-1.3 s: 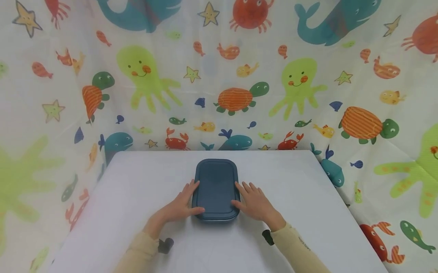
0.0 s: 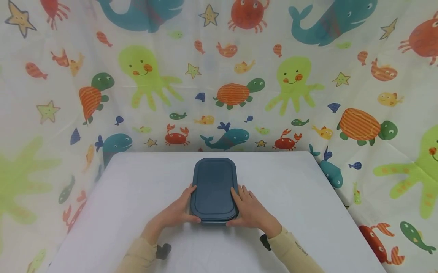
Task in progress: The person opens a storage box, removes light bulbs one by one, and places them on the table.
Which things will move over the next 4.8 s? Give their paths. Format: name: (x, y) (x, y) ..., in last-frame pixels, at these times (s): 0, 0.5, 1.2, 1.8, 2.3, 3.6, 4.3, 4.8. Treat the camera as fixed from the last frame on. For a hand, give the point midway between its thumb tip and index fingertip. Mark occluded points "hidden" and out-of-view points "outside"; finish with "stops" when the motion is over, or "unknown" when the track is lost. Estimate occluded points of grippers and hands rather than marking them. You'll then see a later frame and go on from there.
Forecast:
dark blue box lid: (214, 188) (204, 186) (174, 188) (162, 194) (160, 200) stops
left hand: (194, 203) (183, 202) (150, 205) (138, 214) (137, 222) (169, 200) (193, 203) (192, 203)
right hand: (225, 207) (215, 205) (184, 207) (172, 213) (170, 218) (186, 195) (210, 183) (209, 176)

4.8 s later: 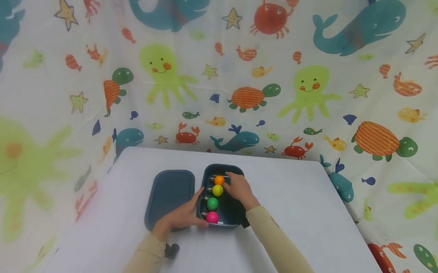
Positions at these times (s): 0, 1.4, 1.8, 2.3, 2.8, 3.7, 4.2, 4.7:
orange light bulb: (218, 180) (220, 178) (223, 173) (246, 164) (263, 172) (266, 178) stops
left hand: (202, 206) (202, 206) (202, 206) (201, 206) (201, 206) (199, 202) (198, 198) (198, 198)
right hand: (220, 180) (217, 177) (221, 172) (244, 163) (262, 171) (267, 178) (265, 176) (266, 172)

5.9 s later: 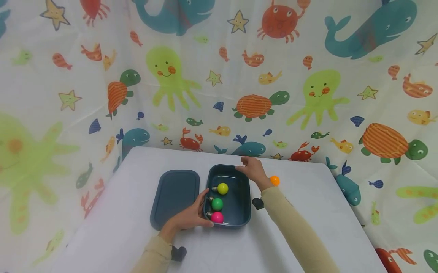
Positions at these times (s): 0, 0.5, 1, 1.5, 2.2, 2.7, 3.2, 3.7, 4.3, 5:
yellow light bulb: (222, 189) (222, 189) (222, 189) (224, 188) (224, 189) (225, 186) (237, 181) (252, 177) (272, 181) (278, 191)
right hand: (235, 163) (230, 168) (224, 172) (223, 183) (220, 188) (221, 186) (234, 179) (250, 175) (271, 180) (278, 190)

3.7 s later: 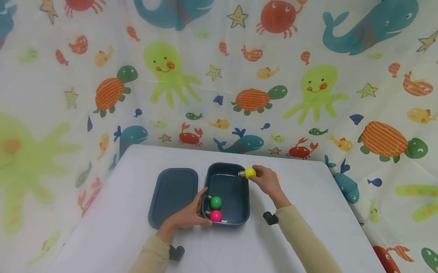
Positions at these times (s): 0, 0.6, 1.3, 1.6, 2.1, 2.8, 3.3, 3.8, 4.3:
yellow light bulb: (249, 174) (269, 177) (276, 187) (276, 188) stops
right hand: (248, 172) (269, 177) (275, 187) (276, 188) (276, 182) (255, 170) (233, 174) (219, 179) (213, 187)

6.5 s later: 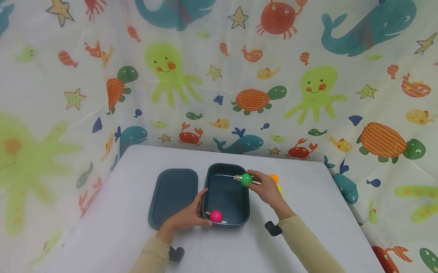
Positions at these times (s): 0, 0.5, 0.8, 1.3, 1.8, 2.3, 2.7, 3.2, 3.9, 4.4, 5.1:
green light bulb: (245, 180) (267, 183) (277, 189) (282, 198) (279, 203) stops
right hand: (243, 179) (266, 182) (276, 187) (281, 198) (279, 203) (278, 200) (278, 186) (253, 177) (225, 185) (213, 201) (211, 215)

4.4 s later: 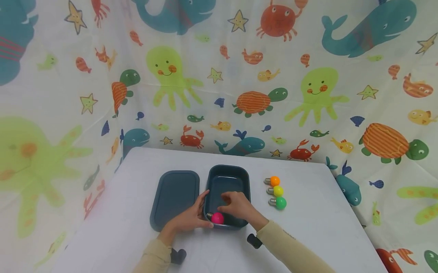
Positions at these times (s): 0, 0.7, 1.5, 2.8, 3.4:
pink light bulb: (217, 218) (216, 217) (234, 203) (281, 213) (283, 218)
right hand: (215, 204) (213, 219) (231, 202) (279, 212) (282, 218)

